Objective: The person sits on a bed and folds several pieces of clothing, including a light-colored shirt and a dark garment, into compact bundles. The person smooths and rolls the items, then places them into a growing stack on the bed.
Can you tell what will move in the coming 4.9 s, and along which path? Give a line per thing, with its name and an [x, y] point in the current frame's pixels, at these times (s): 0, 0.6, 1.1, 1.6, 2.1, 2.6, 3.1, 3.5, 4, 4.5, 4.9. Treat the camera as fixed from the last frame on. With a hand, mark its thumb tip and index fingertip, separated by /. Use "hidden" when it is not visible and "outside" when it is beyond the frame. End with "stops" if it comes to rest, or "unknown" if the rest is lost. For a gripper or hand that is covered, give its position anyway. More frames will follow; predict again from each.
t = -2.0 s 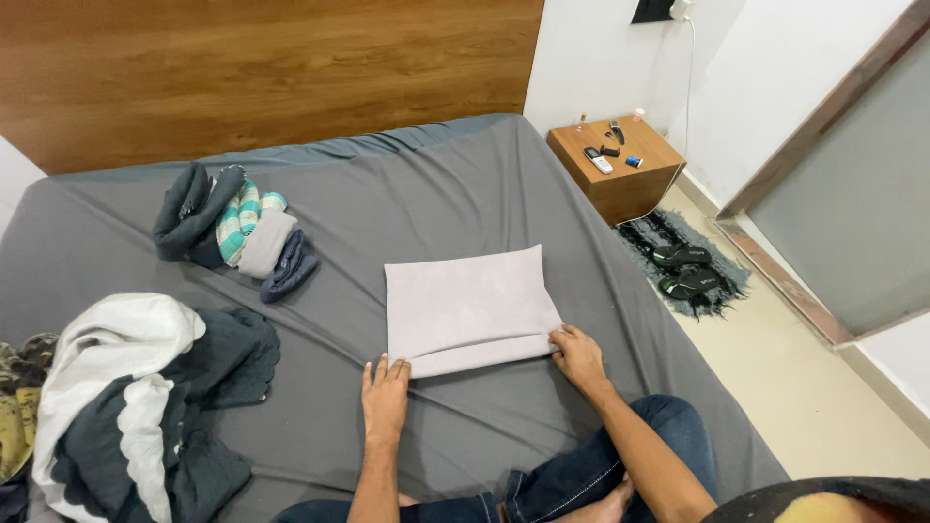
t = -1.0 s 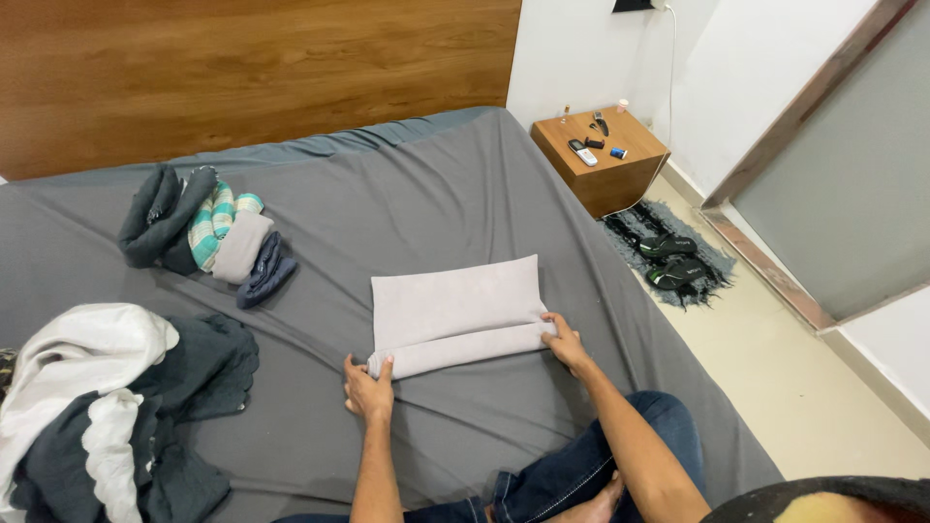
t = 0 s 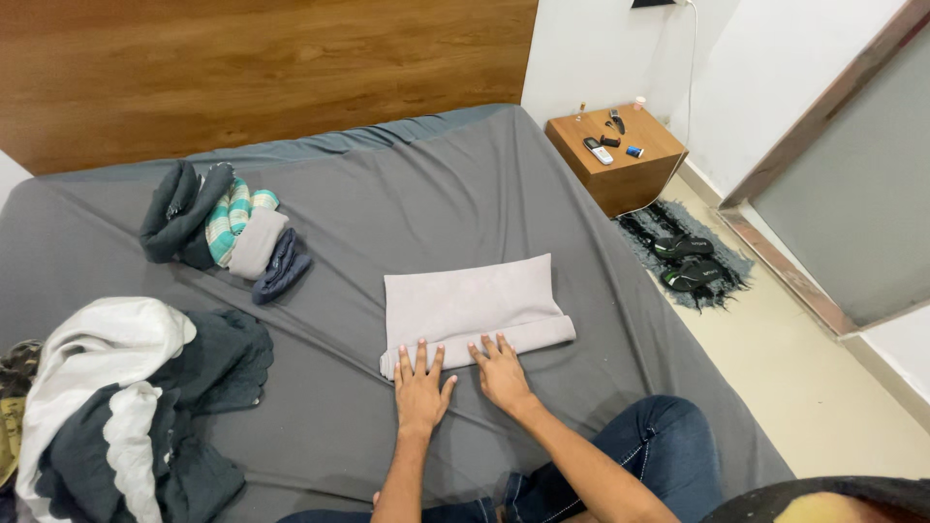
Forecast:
left hand: [454, 379]/[441, 346] [476, 387]/[470, 354] [512, 387]/[497, 347] [512, 397]/[497, 350] [413, 383]/[399, 363] [442, 358]/[429, 346] [443, 366]/[433, 353] [447, 370]/[437, 350] [446, 371]/[437, 351] [444, 367]/[437, 348] [447, 361]/[439, 346]
right hand: [487, 372]/[472, 345] [536, 354]/[527, 340] [549, 359]/[538, 332] [551, 369]/[549, 328] [489, 346]/[499, 349] [456, 326]/[464, 340] [486, 315]/[500, 330] [506, 322]/[520, 336] [535, 318]/[548, 331] [529, 316]/[540, 332] [482, 307]/[505, 276]

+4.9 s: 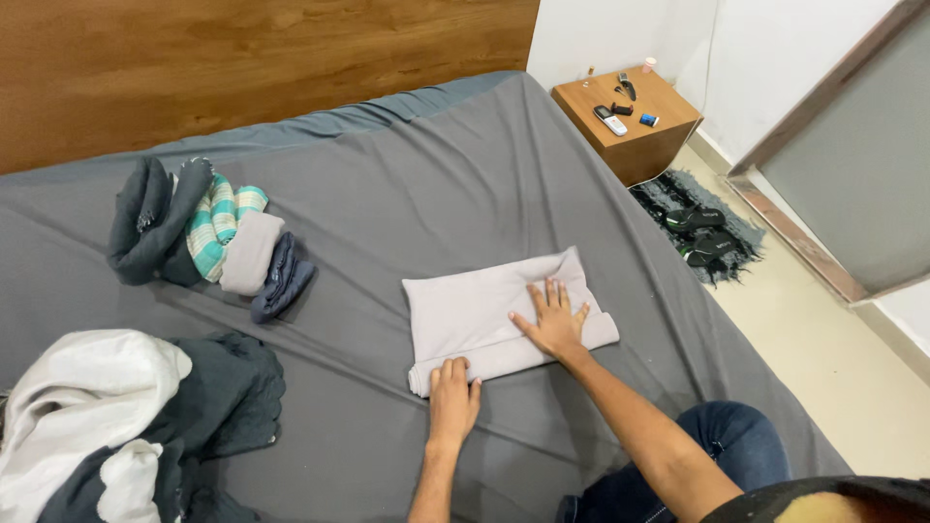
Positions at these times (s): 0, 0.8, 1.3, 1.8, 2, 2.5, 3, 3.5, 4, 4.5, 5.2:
left hand: [477, 381]/[466, 364] [505, 328]/[486, 292] [498, 324]/[465, 291] [498, 325]/[467, 293] [496, 325]/[466, 292] [490, 321]/[465, 290] [487, 314]/[464, 287] [483, 310]/[452, 284] [482, 315]/[453, 289] [472, 392]/[459, 352] [437, 390]/[453, 373]
right hand: [510, 315]/[532, 279] [507, 317]/[525, 282] [506, 316]/[522, 282] [507, 317]/[522, 284] [509, 318]/[524, 284] [495, 323]/[488, 289] [489, 319]/[486, 286] [527, 309]/[535, 272] [522, 311]/[532, 275] [589, 368]/[563, 338] [588, 360]/[576, 350]

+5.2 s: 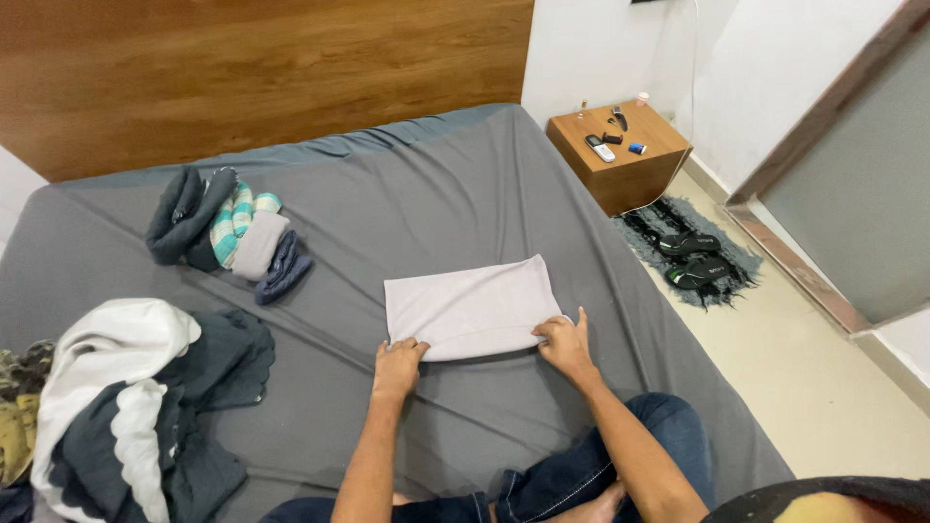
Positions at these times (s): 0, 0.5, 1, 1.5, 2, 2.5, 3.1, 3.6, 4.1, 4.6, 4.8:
light gray cloth: [472, 309] [468, 313] [478, 320] [478, 323] [476, 322] [480, 323] [480, 323] [478, 331] [472, 326] stops
left hand: [408, 363]/[423, 349] [419, 361]/[400, 345] [405, 351]/[383, 348] [401, 348]/[375, 334] [453, 374]/[442, 341] [447, 363]/[427, 338] [468, 320]/[464, 322] [474, 349]/[453, 326] [447, 346]/[423, 326] stops
right hand: [545, 343]/[535, 333] [550, 327]/[549, 313] [551, 315]/[560, 301] [549, 320]/[555, 306] [499, 348]/[504, 314] [478, 376]/[487, 325] [479, 378]/[490, 326] [481, 386]/[486, 333] [533, 310]/[535, 300] [522, 311]/[524, 308] [534, 299]/[537, 298]

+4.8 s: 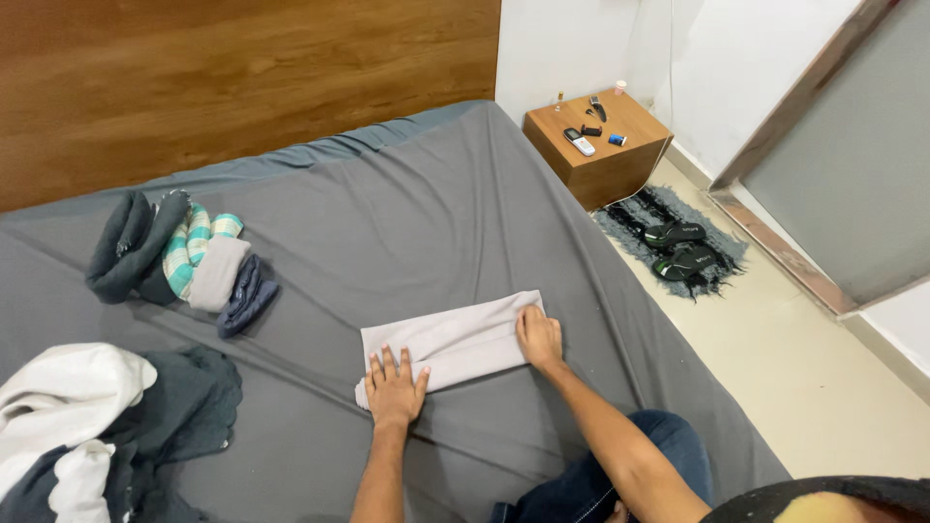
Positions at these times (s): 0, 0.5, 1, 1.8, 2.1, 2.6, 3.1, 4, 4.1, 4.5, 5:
light gray cloth: [453, 346] [458, 349] [456, 353] [462, 347] [465, 360] [463, 366] [469, 359] [466, 368] [466, 369] [473, 378] [474, 376]
left hand: [428, 372]/[403, 349] [430, 371]/[405, 348] [432, 369]/[405, 341] [399, 392]/[398, 377] [400, 399]/[395, 382] [394, 383]/[385, 362] [447, 383]/[426, 349] [421, 394]/[417, 367] [414, 401]/[416, 366] [416, 398]/[415, 380] [457, 397]/[439, 360]
right hand: [520, 315]/[524, 314] [488, 339]/[500, 309] [484, 342]/[498, 310] [536, 363]/[526, 346] [541, 361]/[532, 349] [534, 351]/[531, 334] [520, 355]/[508, 329] [515, 378]/[514, 357] [522, 377]/[515, 353] [518, 360]/[517, 351] [515, 359]/[517, 348]

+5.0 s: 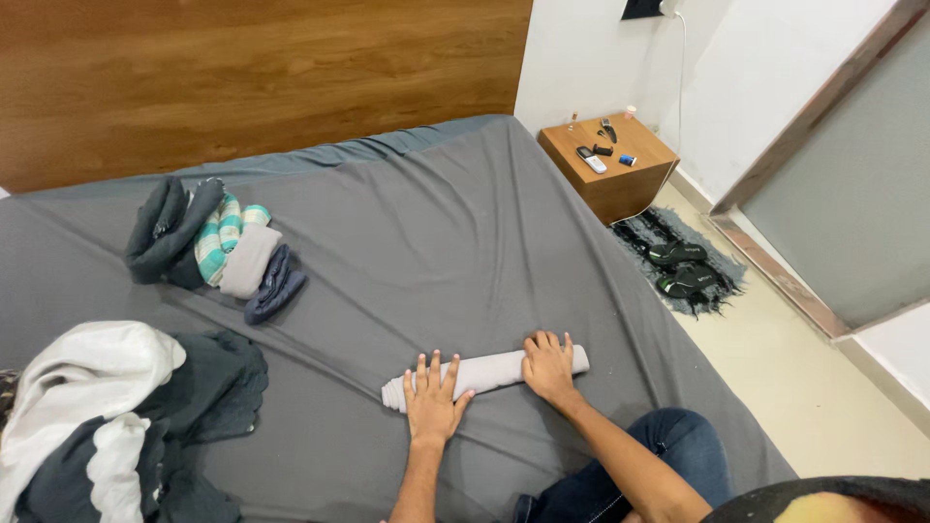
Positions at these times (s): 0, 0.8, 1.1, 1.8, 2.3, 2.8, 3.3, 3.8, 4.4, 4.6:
left hand: [471, 391]/[454, 355] [458, 367]/[438, 345] [455, 364]/[437, 341] [455, 362]/[440, 343] [425, 355]/[416, 363] [423, 359]/[413, 368] [436, 394]/[415, 373] [422, 396]/[408, 397] [429, 407]/[423, 414] [434, 396]/[429, 397]
right hand: [526, 357]/[528, 347] [463, 344]/[468, 338] [465, 343]/[475, 333] [529, 343]/[533, 344] [552, 339]/[553, 339] [543, 340]/[544, 338] [545, 387]/[547, 354] [521, 385]/[521, 345] [463, 385]/[450, 367] [451, 396]/[442, 375]

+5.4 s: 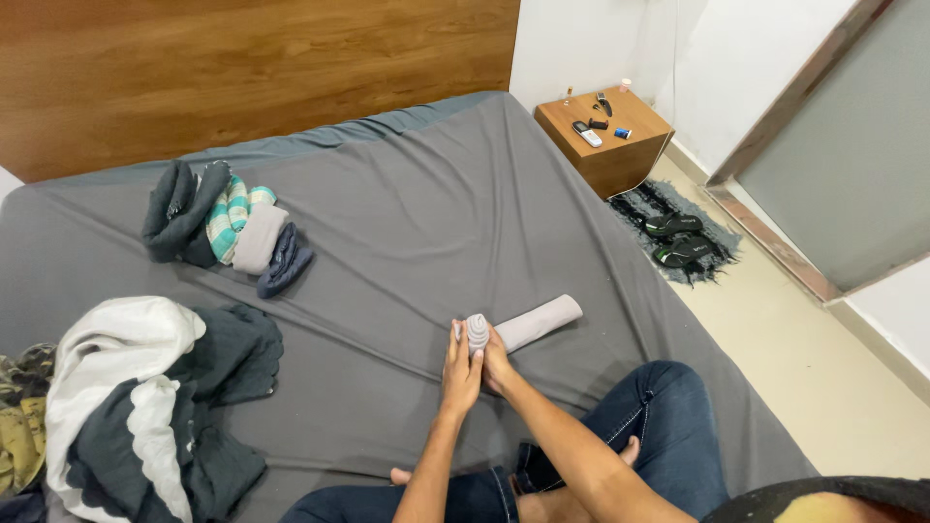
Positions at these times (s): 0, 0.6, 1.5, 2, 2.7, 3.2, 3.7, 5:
left hand: [478, 350]/[462, 323] [500, 343]/[493, 299] [493, 352]/[493, 310] [494, 345]/[501, 319] [494, 358]/[498, 324] [493, 342]/[474, 314] [468, 361]/[472, 330] [484, 357]/[491, 312]
right hand: [474, 329]/[464, 319] [524, 362]/[513, 314] [547, 308]/[553, 309] [530, 313]/[543, 288] [505, 355]/[501, 305] [506, 328]/[520, 289] [519, 319]/[534, 291] [493, 344]/[502, 312]

